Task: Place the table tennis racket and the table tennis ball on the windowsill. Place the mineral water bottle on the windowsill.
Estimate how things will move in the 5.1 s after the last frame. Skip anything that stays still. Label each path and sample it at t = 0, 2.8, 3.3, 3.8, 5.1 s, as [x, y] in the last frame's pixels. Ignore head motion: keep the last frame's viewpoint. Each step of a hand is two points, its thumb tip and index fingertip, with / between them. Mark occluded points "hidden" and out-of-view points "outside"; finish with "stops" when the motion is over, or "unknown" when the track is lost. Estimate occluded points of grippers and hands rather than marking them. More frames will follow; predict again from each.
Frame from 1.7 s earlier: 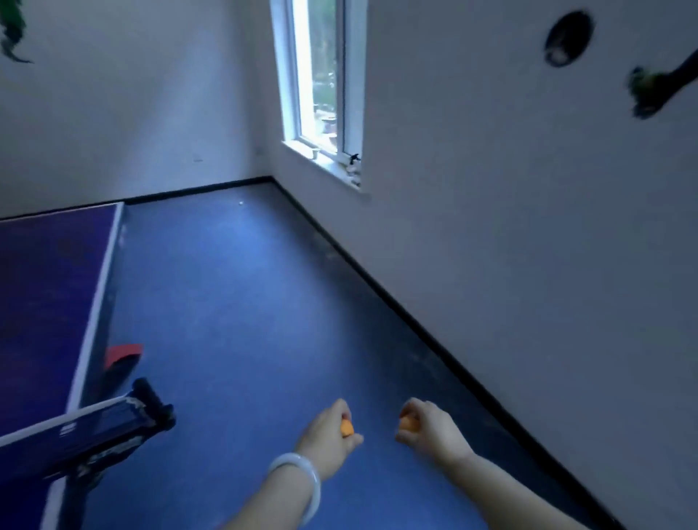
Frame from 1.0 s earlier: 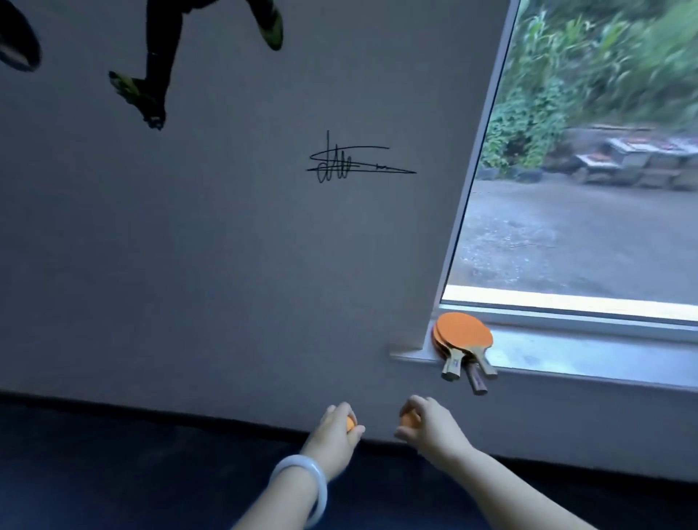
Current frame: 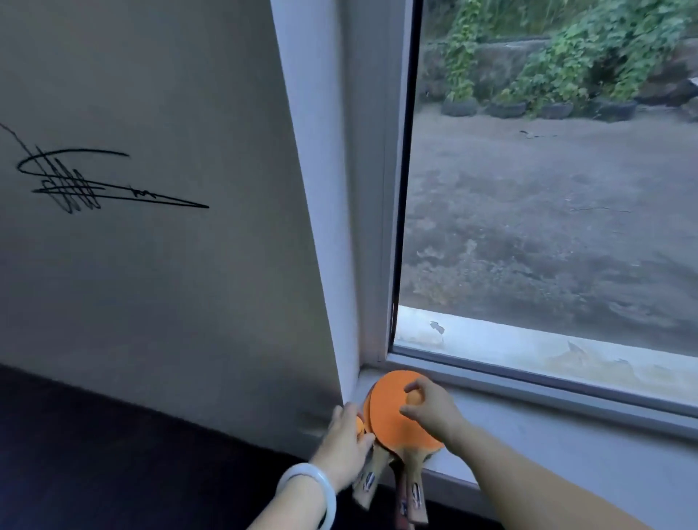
orange table tennis ball: [359, 426] [369, 364] [358, 384] hidden hidden
orange table tennis ball: [414, 398] [379, 366] [379, 366] hidden hidden
left hand: [369, 428]/[364, 421] [386, 387]/[382, 376] [227, 497]/[226, 482] outside unknown
right hand: [402, 409]/[405, 392] [413, 420]/[406, 411] [311, 462]/[298, 454] outside unknown

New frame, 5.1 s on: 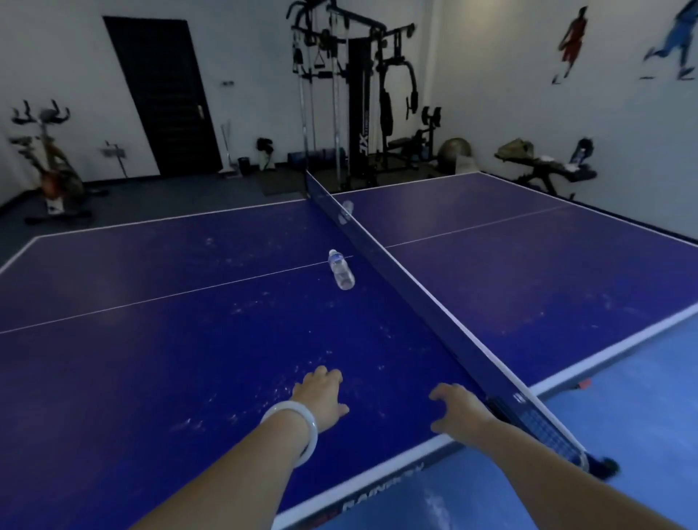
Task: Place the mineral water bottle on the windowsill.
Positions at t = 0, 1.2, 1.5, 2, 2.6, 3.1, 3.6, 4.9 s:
clear water bottle with blue label: [341, 270] [341, 270] [340, 270] [351, 286] [373, 334] [483, 346] outside hidden
left hand: [348, 404]/[341, 379] [333, 320]/[291, 312] [334, 322]/[291, 314] [334, 321]/[292, 311] [325, 348]/[308, 333] [396, 331]/[389, 313] outside unknown
right hand: [436, 423]/[432, 393] [338, 274]/[350, 268] [330, 274]/[349, 267] [344, 293]/[360, 288] [369, 346]/[380, 340] [465, 368]/[483, 361] outside unknown

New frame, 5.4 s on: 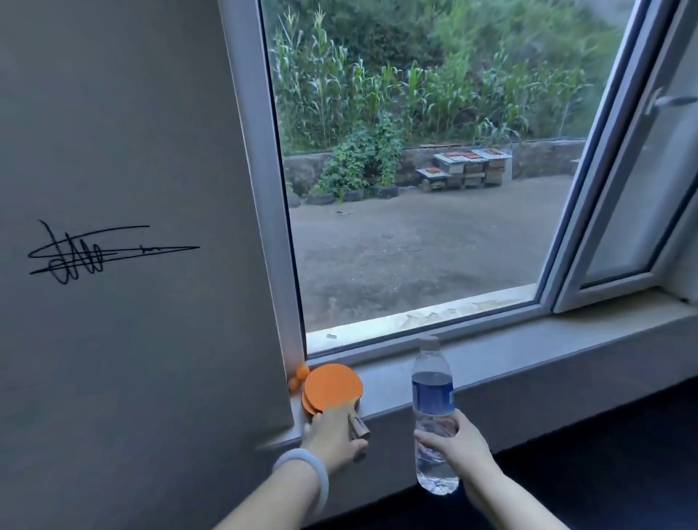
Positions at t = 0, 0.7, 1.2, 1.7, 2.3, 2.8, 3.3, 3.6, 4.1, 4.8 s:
clear water bottle with blue label: [434, 416] [380, 327] [370, 330] [360, 333] [364, 333] [364, 333] hidden hidden hidden hidden
left hand: [365, 438]/[353, 423] [347, 365]/[330, 357] [350, 377]/[328, 376] [345, 372]/[323, 372] [342, 371]/[320, 373] [268, 451]/[234, 463] unknown
right hand: [416, 443]/[427, 421] [373, 354]/[376, 345] unknown

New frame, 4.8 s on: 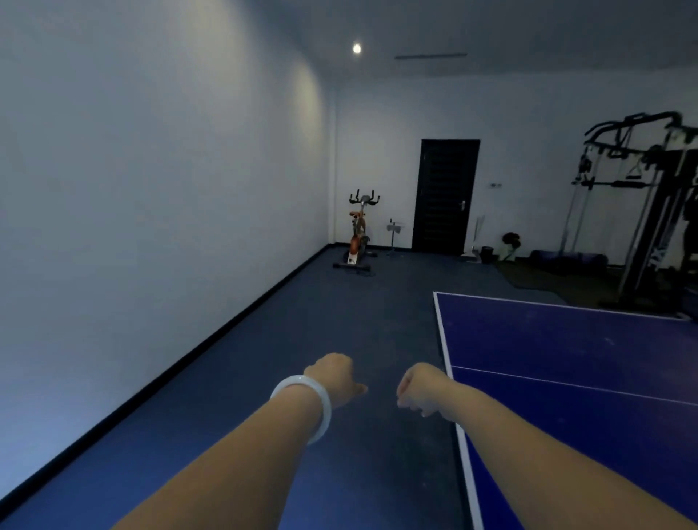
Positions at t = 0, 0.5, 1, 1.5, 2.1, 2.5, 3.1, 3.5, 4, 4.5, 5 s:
left hand: [364, 387]/[344, 388] [355, 309]/[347, 309] [353, 278]/[347, 279] [392, 254]/[389, 255] [430, 241]/[430, 242] [462, 241]/[461, 243] [524, 242]/[525, 245] [567, 245]/[568, 246] [623, 255]/[627, 256] [695, 268]/outside outside
right hand: [404, 401]/[404, 393] [370, 316]/[372, 318] [368, 278]/[371, 281] [403, 257]/[405, 259] [440, 246]/[444, 249] [470, 247]/[473, 251] [533, 247]/[539, 249] [575, 250]/[580, 253] [627, 256]/[634, 260] [696, 272]/outside outside

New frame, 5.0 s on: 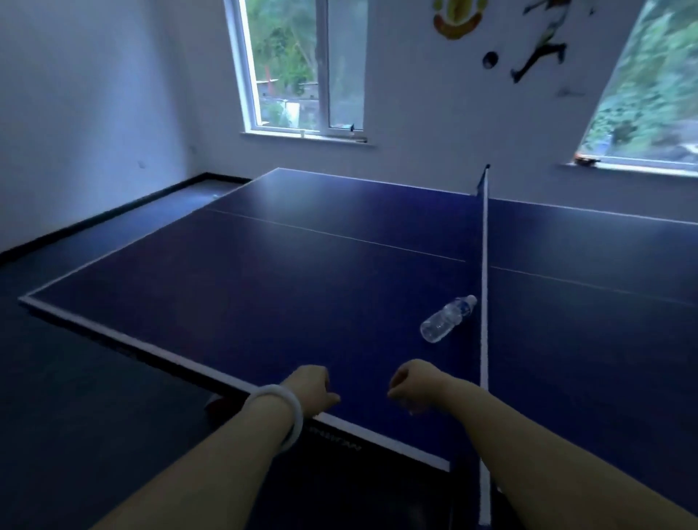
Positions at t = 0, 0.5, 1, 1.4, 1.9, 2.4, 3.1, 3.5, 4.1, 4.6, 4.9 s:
clear water bottle with blue and yellow label: [448, 319] [448, 319] [448, 319] [447, 322] [446, 327] [450, 336] outside hidden hidden hidden hidden
left hand: [340, 393]/[328, 386] [387, 323]/[380, 315] [394, 350]/[389, 314] [395, 358]/[388, 315] [395, 359]/[387, 314] [395, 353]/[389, 316] [577, 410]/[577, 397] outside unknown
right hand: [391, 394]/[392, 391] [420, 330]/[422, 332] [435, 322]/[443, 327] [429, 314]/[456, 331] [427, 323]/[448, 336] [429, 331]/[445, 338] [657, 473]/[689, 489] unknown

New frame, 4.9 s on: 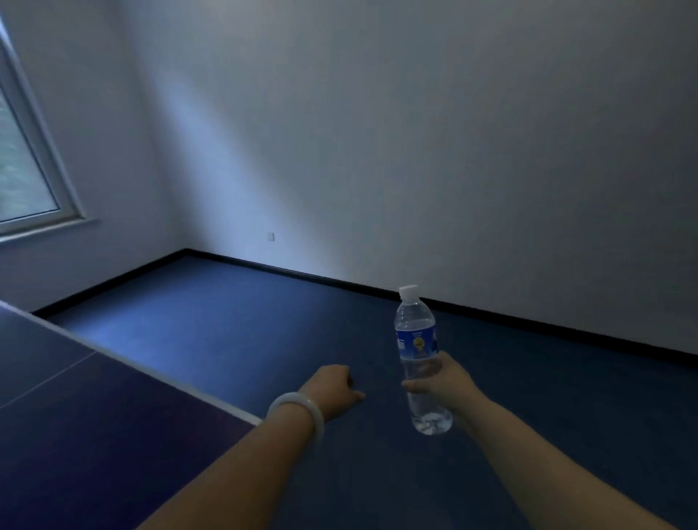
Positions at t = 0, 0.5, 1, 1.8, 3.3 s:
clear water bottle with blue and yellow label: [421, 360] [339, 255] [277, 235] [149, 220] outside
left hand: [362, 396]/[348, 389] [309, 277]/[301, 277] [256, 254]/[247, 256] [135, 235]/[125, 239] outside
right hand: [400, 386]/[416, 365] [330, 270]/[337, 262] [274, 246]/[276, 243] [148, 228]/[149, 224] outside

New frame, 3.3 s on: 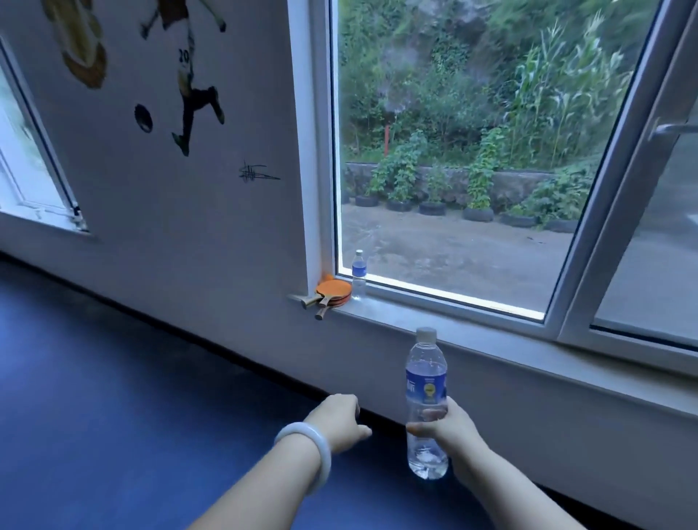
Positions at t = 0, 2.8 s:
clear water bottle with blue and yellow label: [426, 403] [373, 287]
left hand: [369, 430]/[356, 417] [348, 286]/[342, 289]
right hand: [408, 437]/[420, 410] [369, 298]/[378, 298]

